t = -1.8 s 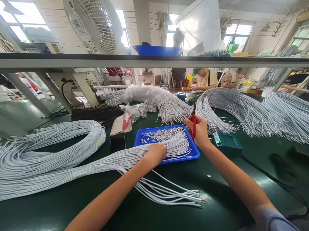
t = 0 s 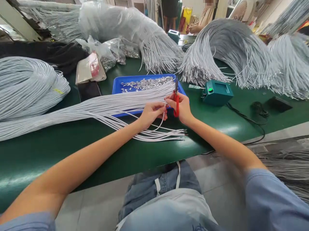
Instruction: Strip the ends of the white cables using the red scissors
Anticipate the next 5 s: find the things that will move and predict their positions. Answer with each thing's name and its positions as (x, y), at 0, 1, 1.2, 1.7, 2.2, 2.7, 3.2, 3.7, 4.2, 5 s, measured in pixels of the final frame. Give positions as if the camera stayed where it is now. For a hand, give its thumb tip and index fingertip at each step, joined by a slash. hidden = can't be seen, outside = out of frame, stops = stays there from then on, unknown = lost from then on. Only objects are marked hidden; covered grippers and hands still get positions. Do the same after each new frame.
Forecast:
red-handled scissors: (176, 98) (171, 103) (170, 105) (168, 107) (169, 109) (169, 110) (169, 109) (169, 110) (168, 110) (179, 94)
white cable: (162, 121) (156, 122) (155, 122) (155, 123) (155, 123) (153, 125) (153, 123) (155, 124) (155, 124) (145, 119)
left hand: (170, 110)/(167, 112) (161, 103)/(160, 108) (161, 104)/(160, 107) (160, 105)/(161, 107) (161, 106)/(162, 108) (161, 107)/(162, 110) (160, 105)/(162, 108) (161, 108)/(161, 108) (163, 109)/(160, 109) (156, 92)/(154, 97)
right hand: (165, 103)/(170, 104) (166, 106)/(169, 105) (166, 108)/(169, 106) (166, 111)/(169, 110) (165, 113)/(168, 111) (165, 114)/(169, 113) (165, 112)/(169, 112) (165, 113)/(168, 112) (164, 113)/(168, 112) (167, 90)/(171, 93)

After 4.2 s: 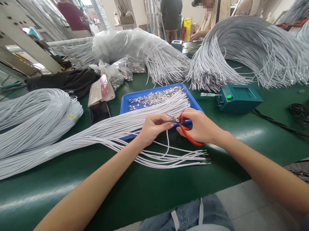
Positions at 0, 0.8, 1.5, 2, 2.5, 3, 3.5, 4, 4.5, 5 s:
red-handled scissors: (183, 124) (198, 109) (199, 101) (200, 94) (206, 103) (203, 97) (190, 76) (185, 86) (191, 70) (202, 58)
white cable: (168, 142) (154, 149) (137, 153) (132, 154) (133, 134) (137, 150) (140, 188) (142, 142) (159, 147) (159, 147)
left hand: (176, 126)/(173, 126) (170, 115)/(168, 120) (160, 115)/(163, 119) (158, 111)/(164, 135) (162, 115)/(151, 122) (162, 120)/(154, 127) unknown
right hand: (178, 129)/(182, 127) (181, 106)/(186, 108) (155, 106)/(170, 104) (158, 104)/(171, 101) (164, 104)/(169, 106) (163, 108)/(168, 106) (166, 81)/(174, 81) (179, 83)/(184, 86) (181, 69)/(184, 74) (187, 55)/(192, 63)

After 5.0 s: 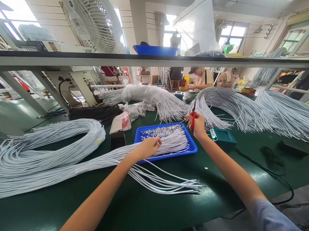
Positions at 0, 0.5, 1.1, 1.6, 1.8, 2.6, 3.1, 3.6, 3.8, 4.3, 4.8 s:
red-handled scissors: (194, 117) (194, 117) (187, 134) (187, 139) (187, 138) (172, 141) (172, 142) (177, 141) (186, 137) (192, 139) (191, 139)
white cable: (154, 145) (176, 166) (163, 160) (163, 159) (163, 158) (153, 159) (153, 153) (152, 157) (151, 153) (164, 155) (161, 155)
left hand: (158, 143)/(161, 145) (188, 167)/(188, 172) (175, 144)/(173, 151) (172, 143)/(173, 151) (170, 143)/(172, 151) (161, 138)/(167, 140) (162, 139)/(167, 143) (156, 133)/(159, 136) (155, 132)/(157, 134) (171, 147)/(176, 153) (173, 149)/(174, 151)
right hand: (185, 115)/(188, 118) (185, 116)/(188, 117) (171, 140)/(178, 139) (171, 143)/(178, 142) (172, 140)/(179, 141) (170, 147)/(174, 144) (169, 147)/(175, 145) (172, 143)/(179, 145) (176, 138)/(184, 140) (174, 146)/(185, 144) (174, 146)/(184, 143)

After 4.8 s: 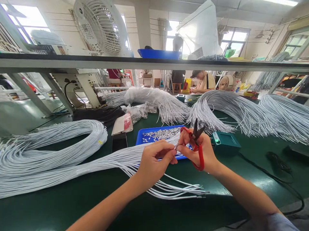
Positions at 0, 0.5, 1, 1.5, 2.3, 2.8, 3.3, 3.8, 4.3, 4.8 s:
red-handled scissors: (195, 141) (192, 151) (192, 141) (188, 131) (191, 125) (191, 121) (210, 120) (208, 128) (196, 140) (194, 142)
white cable: (164, 158) (164, 158) (165, 156) (161, 156) (156, 168) (165, 173) (165, 173) hidden hidden hidden
white cable: hidden hidden hidden hidden hidden hidden (154, 145) (177, 177) (163, 154) (166, 155)
left hand: (177, 152)/(177, 154) (175, 150)/(174, 152) (173, 147)/(175, 157) (173, 149)/(173, 151) (197, 195)/(197, 192) (153, 152)/(156, 156) (162, 140)/(160, 146) (190, 176)/(195, 175) (175, 149)/(176, 153) (176, 150)/(177, 158)
right hand: (177, 149)/(188, 146) (177, 152)/(186, 153) (175, 148)/(183, 148) (176, 136)/(180, 135) (187, 123)/(187, 125) (183, 120)/(186, 122) (199, 116)/(202, 119) (192, 131)/(196, 133) (180, 143)/(185, 145) (177, 148)/(184, 148)

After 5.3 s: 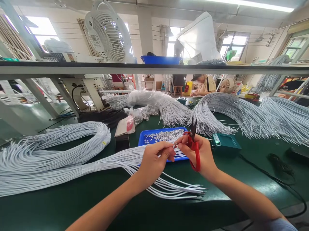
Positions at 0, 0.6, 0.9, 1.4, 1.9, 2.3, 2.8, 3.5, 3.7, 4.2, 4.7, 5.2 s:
red-handled scissors: (193, 142) (178, 149) (178, 150) (180, 152) (180, 152) (196, 143) (194, 149) (196, 146) (195, 149) (189, 150) (186, 131) (191, 128)
white cable: (167, 153) (158, 152) (158, 154) (159, 156) (159, 154) (166, 154) (170, 155) (168, 153) (167, 153) (166, 153) (171, 179) (157, 169)
left hand: (173, 148)/(177, 154) (164, 145)/(170, 149) (167, 148)/(173, 152) (167, 149)/(174, 152) (167, 148)/(172, 150) (173, 150)/(176, 155) (177, 153)/(180, 155) (178, 152)/(177, 155) (177, 152)/(177, 154) (175, 150)/(175, 153) (186, 175)/(190, 180) (195, 191)/(197, 190)
right hand: (178, 144)/(183, 146) (173, 154)/(180, 150) (176, 155)/(181, 150) (176, 159)/(182, 153) (176, 155)/(182, 152) (180, 146)/(185, 146) (178, 151)/(184, 152) (182, 145)/(183, 146) (180, 151)/(181, 149) (178, 148)/(181, 147) (180, 131)/(180, 130) (186, 125)/(188, 128)

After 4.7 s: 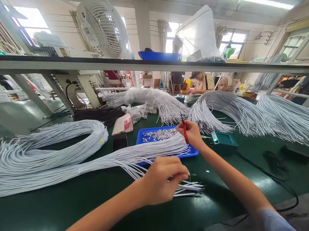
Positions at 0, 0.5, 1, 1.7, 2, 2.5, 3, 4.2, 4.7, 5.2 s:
red-handled scissors: (184, 129) (190, 127) (198, 120) (206, 120) (198, 122) (191, 135) (189, 141) (179, 144) stops
white cable: (170, 178) (156, 168) (169, 172) (169, 172) hidden hidden hidden hidden hidden hidden
white cable: hidden hidden hidden (168, 160) (167, 153) (164, 147) (165, 148) (156, 145) stops
left hand: (185, 174)/(188, 179) (194, 189)/(195, 188) (157, 151)/(160, 155) (160, 142)/(162, 146) (178, 151)/(177, 159) (174, 145)/(176, 146) (172, 144)/(173, 149) (166, 141)/(170, 141) stops
right hand: (178, 130)/(178, 129) (184, 123)/(186, 126) (191, 117)/(192, 119) (197, 116)/(200, 119) (188, 119)/(191, 122) (176, 139)/(182, 140) (173, 146)/(179, 144) (180, 148)/(181, 145) (178, 148)/(178, 144) (178, 148)/(178, 145)

